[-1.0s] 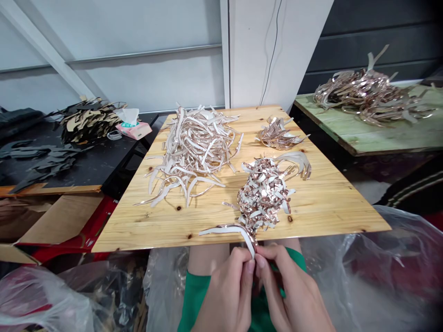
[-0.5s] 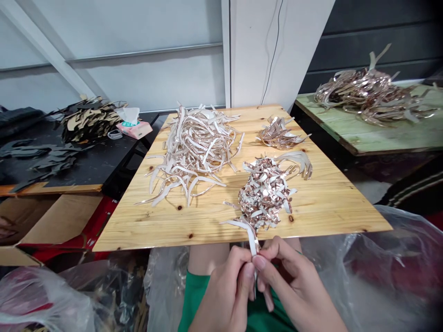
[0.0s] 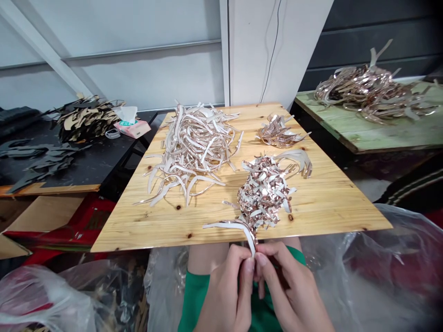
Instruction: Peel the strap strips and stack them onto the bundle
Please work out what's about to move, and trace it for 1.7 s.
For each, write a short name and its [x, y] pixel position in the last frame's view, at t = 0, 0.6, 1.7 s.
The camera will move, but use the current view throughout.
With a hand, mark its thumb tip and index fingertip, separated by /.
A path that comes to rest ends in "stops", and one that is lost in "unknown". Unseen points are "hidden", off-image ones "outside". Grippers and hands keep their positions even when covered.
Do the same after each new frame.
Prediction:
right hand: [260, 260]/[254, 262] [260, 256]/[258, 272] [260, 256]/[256, 263]

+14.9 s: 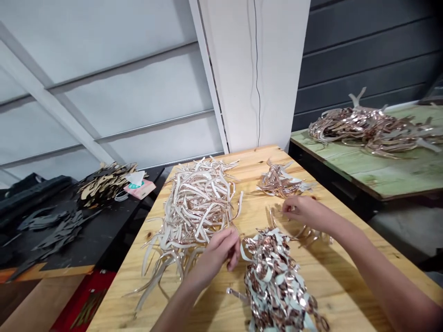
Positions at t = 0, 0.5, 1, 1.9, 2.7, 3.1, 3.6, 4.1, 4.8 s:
white and rose-gold strap strip: [278, 211] [273, 194] [261, 197] [276, 200] [261, 193] [260, 200] [263, 204] [260, 205] [269, 201]
curved bundle of stacked straps: [309, 228] [311, 218] [312, 208] hidden [310, 208] [311, 208] [312, 209] stops
left hand: [238, 233]/[237, 254] [291, 215]/[287, 214] [260, 190]/[263, 197] [287, 208]/[283, 216] [263, 191]/[261, 198] [262, 193]/[262, 197] [261, 194]/[262, 201] [261, 193]/[262, 198] [273, 197]/[266, 209]
right hand: [283, 210]/[284, 214] [284, 200]/[274, 196] [268, 204]/[266, 205] [276, 190]/[268, 191] [266, 202]/[259, 203] [267, 203]/[259, 200] [269, 202]/[271, 208] [267, 201]/[269, 208] [274, 205]/[274, 209]

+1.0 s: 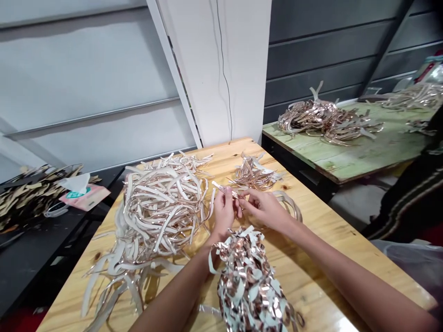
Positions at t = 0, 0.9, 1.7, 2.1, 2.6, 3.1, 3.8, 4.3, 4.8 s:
white and rose-gold strap strip: [234, 194] [249, 196] [233, 190] [233, 198] [235, 202] [233, 203] [242, 197] [246, 193] [251, 184]
left hand: [232, 187]/[236, 194] [260, 204]/[257, 212] [235, 187]/[234, 195] [235, 190]/[234, 194] [234, 190]/[235, 198] [233, 189]/[235, 195] [246, 193]/[239, 206] [243, 191]/[243, 200] [247, 192]/[252, 203]
right hand: [241, 201]/[239, 202] [248, 186]/[240, 186] [238, 200]/[231, 201] [239, 200]/[231, 198] [242, 199]/[245, 205] [240, 199]/[242, 206] [247, 202]/[247, 207] [250, 195]/[263, 206] [257, 184]/[258, 194]

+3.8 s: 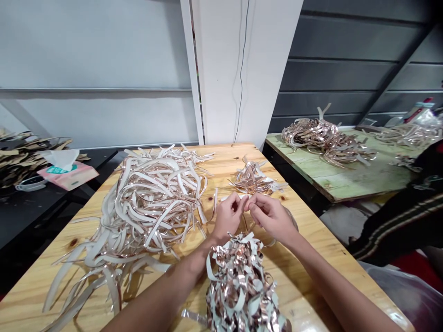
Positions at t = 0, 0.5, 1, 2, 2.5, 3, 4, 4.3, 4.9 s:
white and rose-gold strap strip: [244, 202] [248, 198] [254, 190] [239, 195] [244, 198] [241, 196] [249, 200] stops
left hand: [248, 198]/[239, 211] [245, 195]/[243, 205] [249, 197]/[251, 209] [236, 190]/[239, 205] [241, 193]/[241, 211] [237, 191]/[239, 207] [248, 201]/[249, 213] [244, 199]/[249, 210] [240, 195]/[241, 210]
right hand: [249, 207]/[249, 212] [251, 200]/[262, 214] [260, 191]/[259, 201] [251, 202]/[250, 208] [256, 201]/[256, 207] [254, 200]/[253, 207] [250, 204]/[254, 210] [256, 203]/[257, 207] [248, 201]/[258, 210]

